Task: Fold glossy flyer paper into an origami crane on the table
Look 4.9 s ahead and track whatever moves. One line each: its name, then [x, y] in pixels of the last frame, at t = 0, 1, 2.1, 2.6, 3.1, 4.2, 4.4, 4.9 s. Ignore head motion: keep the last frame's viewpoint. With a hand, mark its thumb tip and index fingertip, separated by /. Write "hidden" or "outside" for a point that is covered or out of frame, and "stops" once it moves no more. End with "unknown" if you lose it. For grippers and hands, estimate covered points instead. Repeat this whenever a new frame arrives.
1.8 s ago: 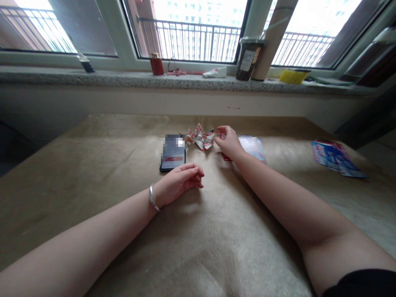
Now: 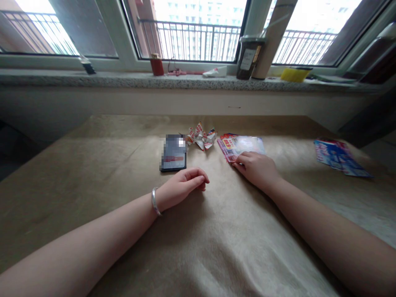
glossy printed flyer sheet: [241, 147] [214, 179] [220, 198] [217, 195] [214, 195] [214, 192] stops
left hand: [207, 180]/[207, 184] [204, 188]/[214, 180] [212, 199]/[221, 191] [208, 195]/[208, 192] [203, 189]/[201, 187] [205, 189]/[202, 187] [205, 189]/[203, 187] [207, 192]/[202, 188]
right hand: [234, 164]/[236, 164] [229, 199]/[227, 203] [219, 183]/[217, 182] [228, 189]/[221, 192] [223, 189]/[212, 187] [220, 189]/[207, 182] stops

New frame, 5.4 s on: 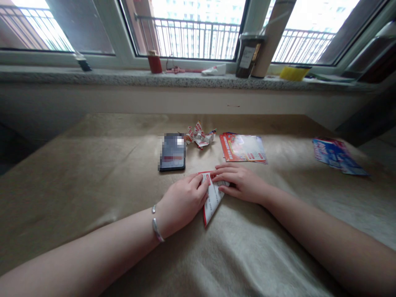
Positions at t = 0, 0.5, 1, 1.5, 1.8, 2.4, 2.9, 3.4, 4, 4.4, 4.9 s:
left hand: [208, 193]/[211, 182] [207, 193]/[208, 186] [209, 195]/[214, 187] [211, 195]/[220, 190] [211, 195]/[219, 190] [209, 200]/[222, 196] [211, 202]/[222, 200] [214, 204]/[226, 202] stops
right hand: [220, 189]/[212, 184] [224, 187]/[220, 187] [224, 187]/[220, 187] [224, 188]/[222, 189] [228, 190]/[224, 194] [229, 192]/[225, 198] [233, 199]/[227, 203] [234, 197]/[227, 201] [232, 198]/[229, 204] [234, 195]/[231, 199] [235, 193]/[233, 196]

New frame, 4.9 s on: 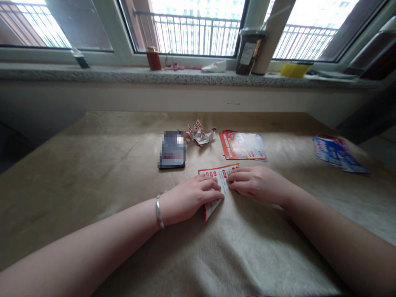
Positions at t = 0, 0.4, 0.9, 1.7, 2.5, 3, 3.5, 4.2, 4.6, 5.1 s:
glossy printed flyer sheet: [218, 182] [218, 182] [219, 182] [219, 183] [219, 183] [220, 183] [220, 183] [218, 183] [218, 180] [215, 174]
left hand: [213, 199]/[225, 199] [214, 199]/[226, 199] [214, 199]/[226, 199] [214, 199]/[225, 200] [213, 199]/[225, 200] [213, 199]/[226, 199] [214, 199]/[227, 199] [211, 195]/[223, 200] [217, 233]/[226, 206] [205, 192]/[216, 192]
right hand: [235, 189]/[233, 192] [235, 183]/[232, 185] [231, 182]/[234, 172] [235, 173]/[238, 166] [240, 167]/[242, 163] [242, 165]/[241, 162] [244, 163]/[242, 161] [228, 190]/[225, 191] [228, 188]/[225, 189] [229, 185]/[225, 189]

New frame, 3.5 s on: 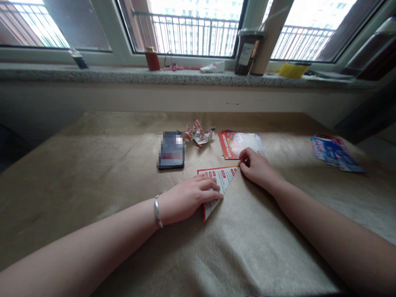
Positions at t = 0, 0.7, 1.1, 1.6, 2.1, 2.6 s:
glossy printed flyer sheet: [218, 182] [216, 182] [216, 180] [213, 174] stops
left hand: [212, 199]/[225, 199] [209, 194]/[222, 199] [216, 232]/[224, 206] [204, 191]/[214, 192] [207, 191]/[213, 189] [205, 188]/[206, 189]
right hand: [242, 163]/[241, 160] [227, 189]/[223, 191] [226, 187]/[224, 188] [228, 184]/[223, 189] [223, 186]/[217, 189] [224, 186]/[217, 190]

